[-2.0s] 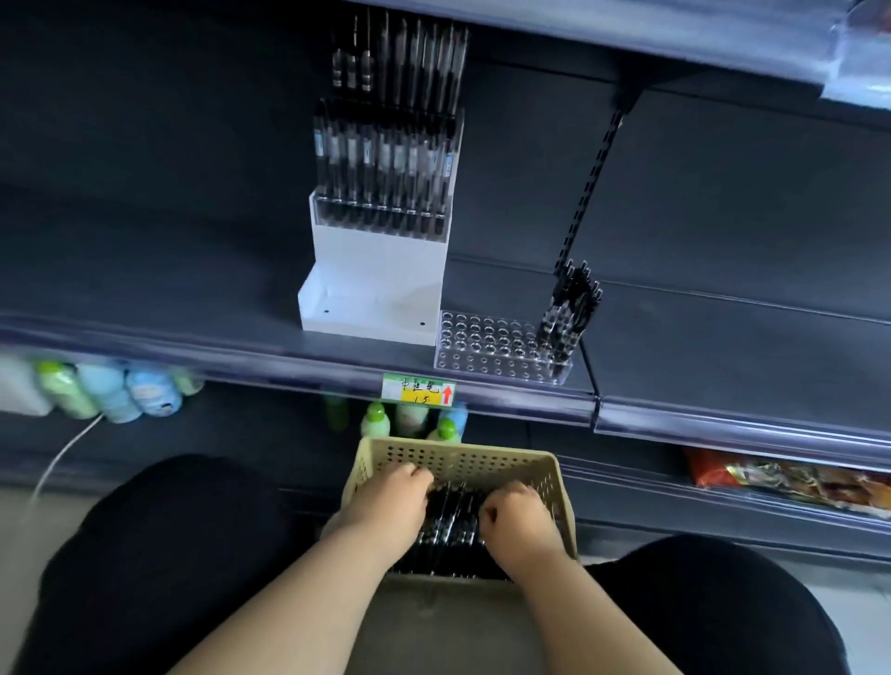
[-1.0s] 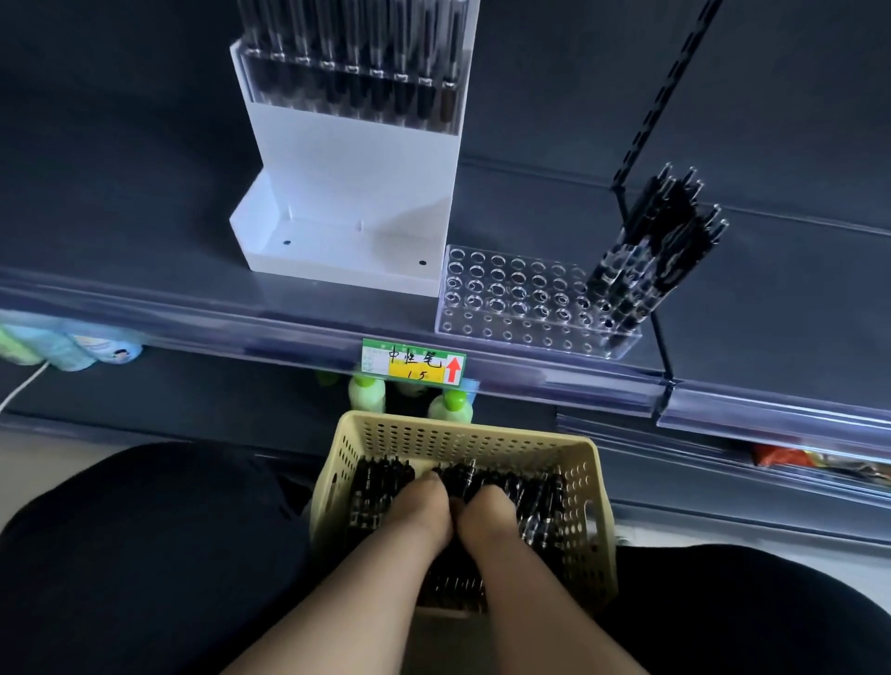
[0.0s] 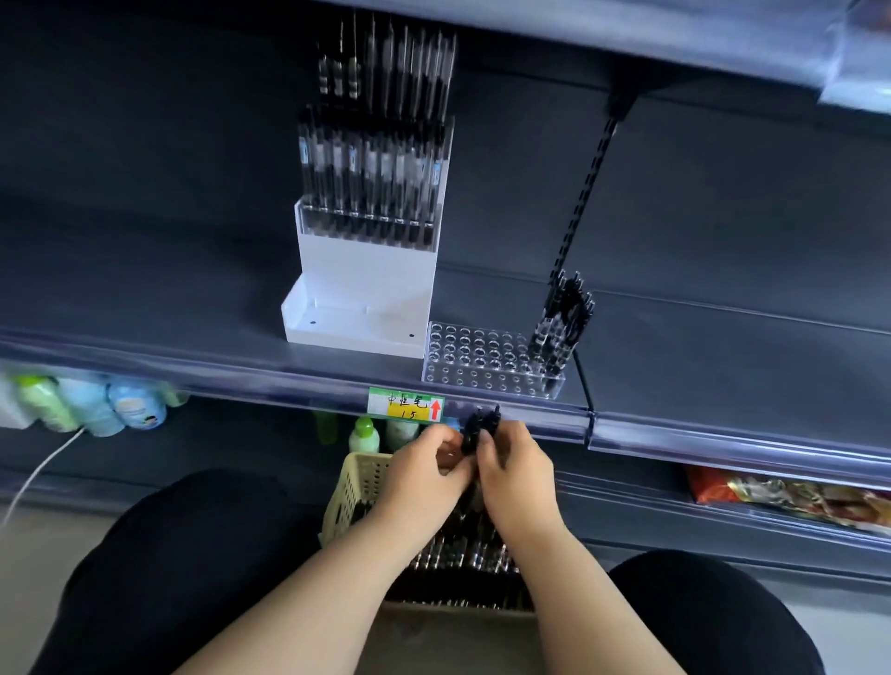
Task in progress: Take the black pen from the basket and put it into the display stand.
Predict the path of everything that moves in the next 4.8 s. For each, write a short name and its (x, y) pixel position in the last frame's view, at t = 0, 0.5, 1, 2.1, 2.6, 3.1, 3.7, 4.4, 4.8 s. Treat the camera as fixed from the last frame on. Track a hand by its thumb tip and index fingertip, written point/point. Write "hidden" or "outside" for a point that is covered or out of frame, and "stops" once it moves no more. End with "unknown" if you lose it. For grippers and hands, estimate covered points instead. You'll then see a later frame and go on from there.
black click pen: (469, 445) (513, 272) (499, 285) (540, 299) (557, 321) (556, 327) (558, 328) (554, 333) hidden
black click pen: (486, 438) (564, 262) (558, 286) (558, 305) hidden hidden hidden hidden hidden
left hand: (475, 455)/(465, 443) (524, 282)/(519, 261) (511, 297)/(506, 279) (547, 317)/(546, 289) (565, 337)/(563, 328) (565, 337)/(556, 332) (566, 338)/(556, 335) (556, 343)/(544, 339) (484, 393)/(487, 375)
right hand: (481, 429)/(483, 435) (572, 225)/(577, 225) (568, 257)/(573, 248) (554, 288)/(556, 283) (569, 279)/(566, 281) (574, 284)/(568, 288) (582, 284)/(576, 290) (578, 282)/(569, 286) (549, 371)/(545, 362)

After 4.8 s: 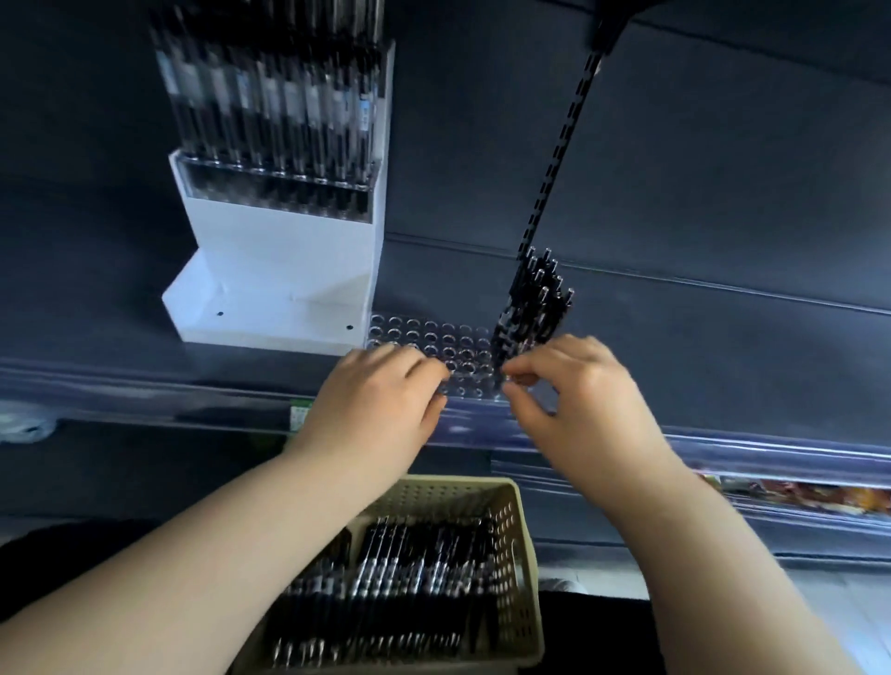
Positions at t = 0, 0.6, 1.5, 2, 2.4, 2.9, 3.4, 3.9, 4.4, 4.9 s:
black click pen: hidden hidden hidden (390, 533) (379, 490) (416, 295) (412, 251) (405, 250) (413, 261) (486, 270)
black click pen: hidden hidden hidden (419, 533) (425, 492) (516, 268) (517, 245) (495, 269) (496, 288) (506, 282)
left hand: (431, 412)/(434, 388) (293, 601)/(323, 584) (405, 558)/(398, 574) (389, 540)/(377, 541) (386, 489)/(376, 476) (437, 300)/(426, 263) (423, 263)/(425, 242) (416, 262)/(417, 237) (422, 272)/(424, 248) (487, 282)/(496, 253)
right hand: (512, 386)/(507, 373) (425, 626)/(423, 615) (410, 561)/(422, 581) (406, 552)/(420, 537) (410, 479)/(421, 478) (535, 217)/(531, 235) (528, 203)/(541, 209) (501, 231)/(503, 226) (511, 247)/(514, 250) (508, 224)/(516, 216)

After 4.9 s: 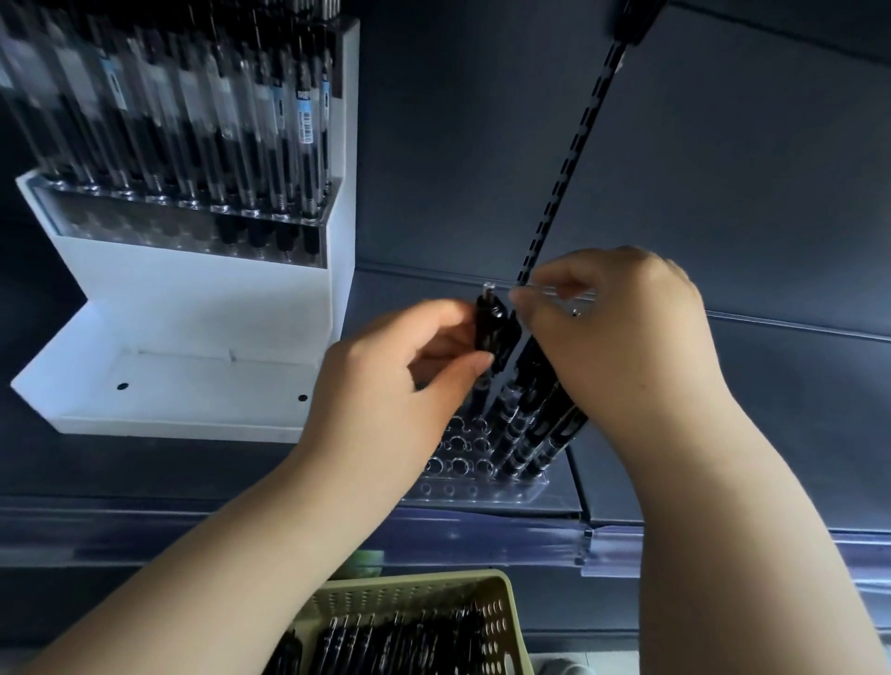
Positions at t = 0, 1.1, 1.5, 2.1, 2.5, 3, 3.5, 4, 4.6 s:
black click pen: hidden hidden hidden hidden hidden (281, 672) outside (425, 323) (402, 342)
black click pen: hidden hidden hidden hidden hidden (356, 663) (410, 654) (563, 319) (524, 384)
left hand: (487, 364)/(501, 325) (346, 545)/(371, 513) outside/(328, 649) outside outside outside outside/(322, 660) (439, 342)/(444, 305) (417, 337)/(409, 304)
right hand: (516, 278)/(526, 263) (463, 520)/(456, 470) outside/(414, 656) outside outside outside (397, 614)/(410, 598) (608, 222)/(598, 217) (536, 315)/(530, 309)

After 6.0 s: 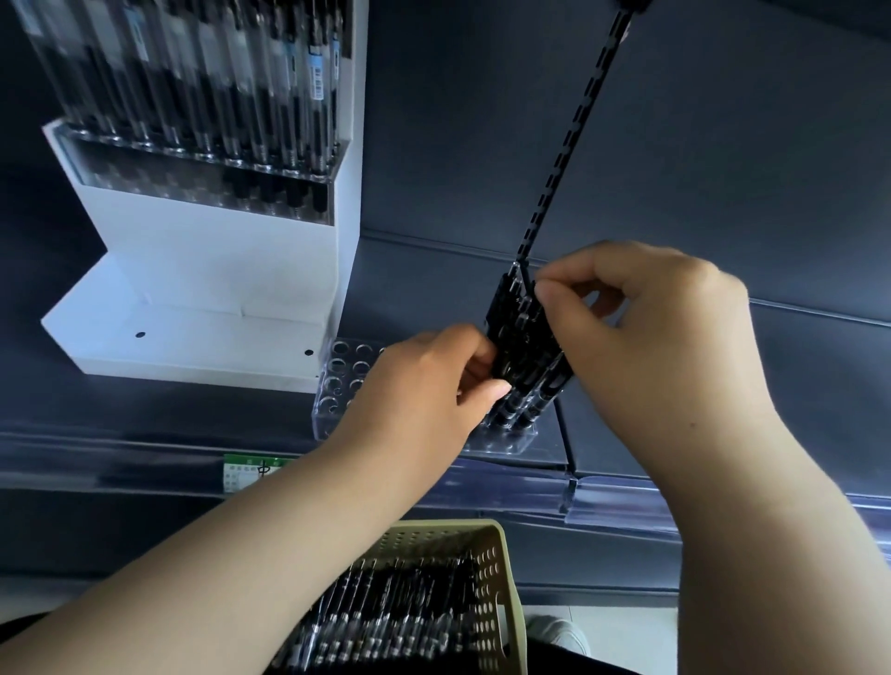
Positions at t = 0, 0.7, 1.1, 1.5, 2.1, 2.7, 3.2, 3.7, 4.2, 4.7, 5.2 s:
black click pen: hidden hidden hidden hidden hidden (327, 575) (312, 483) (332, 241) (329, 254) (325, 272) (342, 281)
black click pen: hidden hidden hidden hidden hidden (382, 581) (439, 486) (490, 264) (478, 284) (474, 293) (472, 313)
left hand: (510, 375)/(495, 360) (386, 514)/(390, 460) outside/(329, 660) unknown
right hand: (543, 285)/(526, 287) (462, 526)/(455, 504) outside outside/(360, 656) (349, 634)/(367, 642) (343, 597)/(357, 619) (475, 464)/(498, 450) (500, 212)/(515, 198) (480, 236)/(493, 223) (477, 233)/(471, 231) (474, 260)/(469, 275)

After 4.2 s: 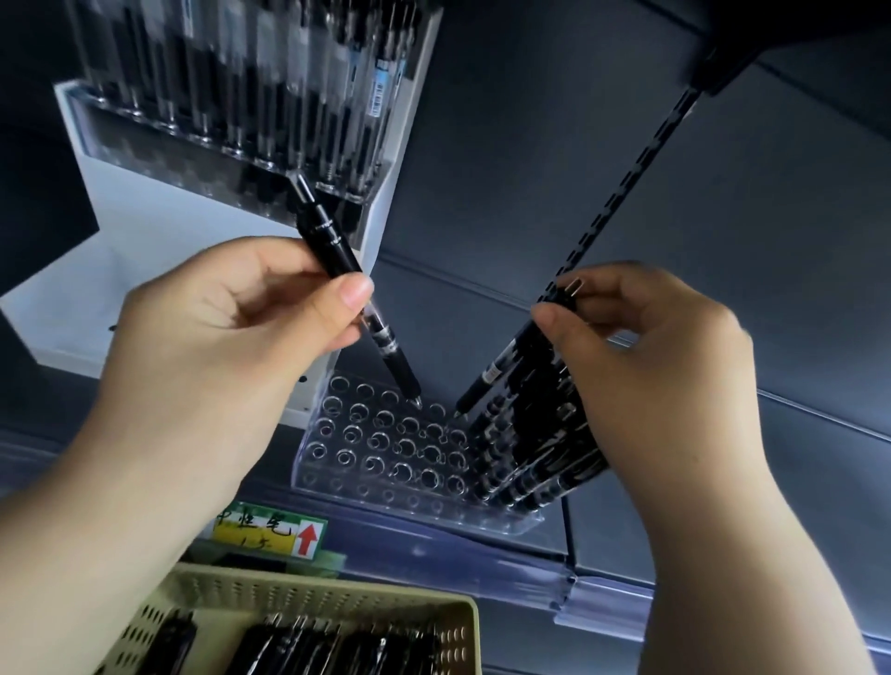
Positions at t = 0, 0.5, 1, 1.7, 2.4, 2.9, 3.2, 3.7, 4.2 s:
black click pen: (356, 290) (344, 305) (361, 318) (495, 395) (491, 387) stops
black click pen: (515, 349) (504, 354) (496, 374) stops
left hand: (360, 283)/(368, 281) (355, 299)/(350, 291) (379, 310)/(371, 297) (508, 407)/(505, 396) (454, 425)/(454, 391) (322, 616)/(333, 588) outside/(231, 666) (259, 672)/(250, 650) (260, 671)/(262, 632)
right hand: (530, 300)/(547, 288) (523, 293)/(515, 288) (512, 320)/(502, 334) (583, 297)/(580, 352) (639, 320)/(617, 381) (437, 604)/(451, 647) outside outside (285, 663)/outside

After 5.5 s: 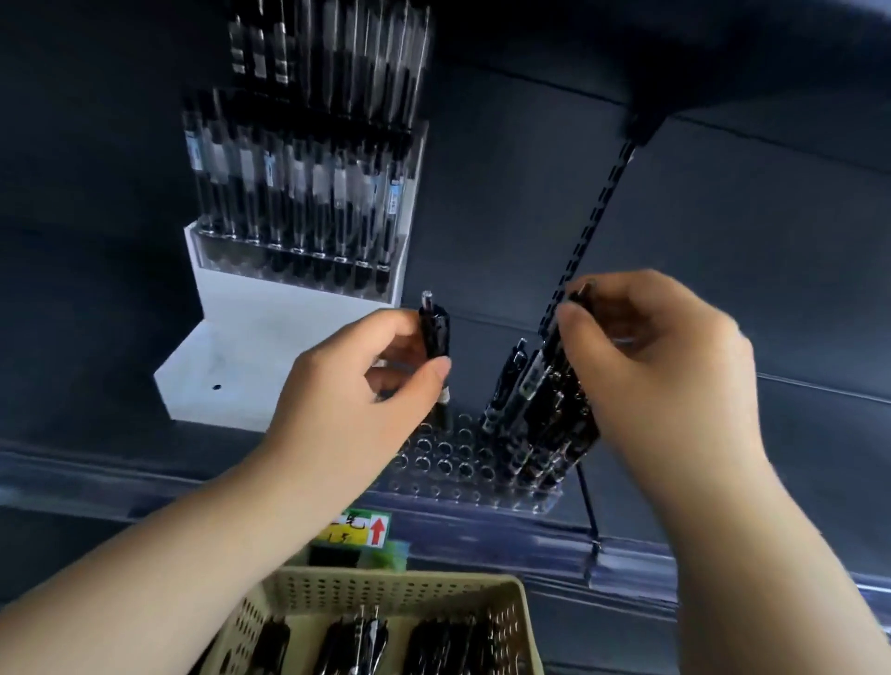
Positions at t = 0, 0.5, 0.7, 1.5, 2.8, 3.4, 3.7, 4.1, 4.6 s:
black click pen: (437, 359) (434, 371) (432, 376) (459, 384) hidden hidden hidden hidden hidden
black click pen: (542, 365) (518, 378) (515, 382) (510, 414) hidden hidden hidden hidden hidden
black click pen: hidden hidden hidden hidden hidden hidden hidden (350, 648) (349, 621)
black click pen: hidden hidden hidden hidden hidden hidden hidden (374, 648) (400, 629)
left hand: (449, 366)/(453, 346) (442, 368)/(449, 357) (441, 374)/(449, 367) (474, 392)/(475, 360) (430, 519)/(434, 503) outside/(320, 673) outside (367, 658)/(350, 646) (355, 630)/(342, 610)
right hand: (560, 302)/(559, 294) (527, 338)/(530, 331) (521, 345)/(520, 339) (504, 388)/(521, 385) (451, 519)/(457, 526) outside outside (367, 669)/(373, 674) (366, 645)/(400, 627)

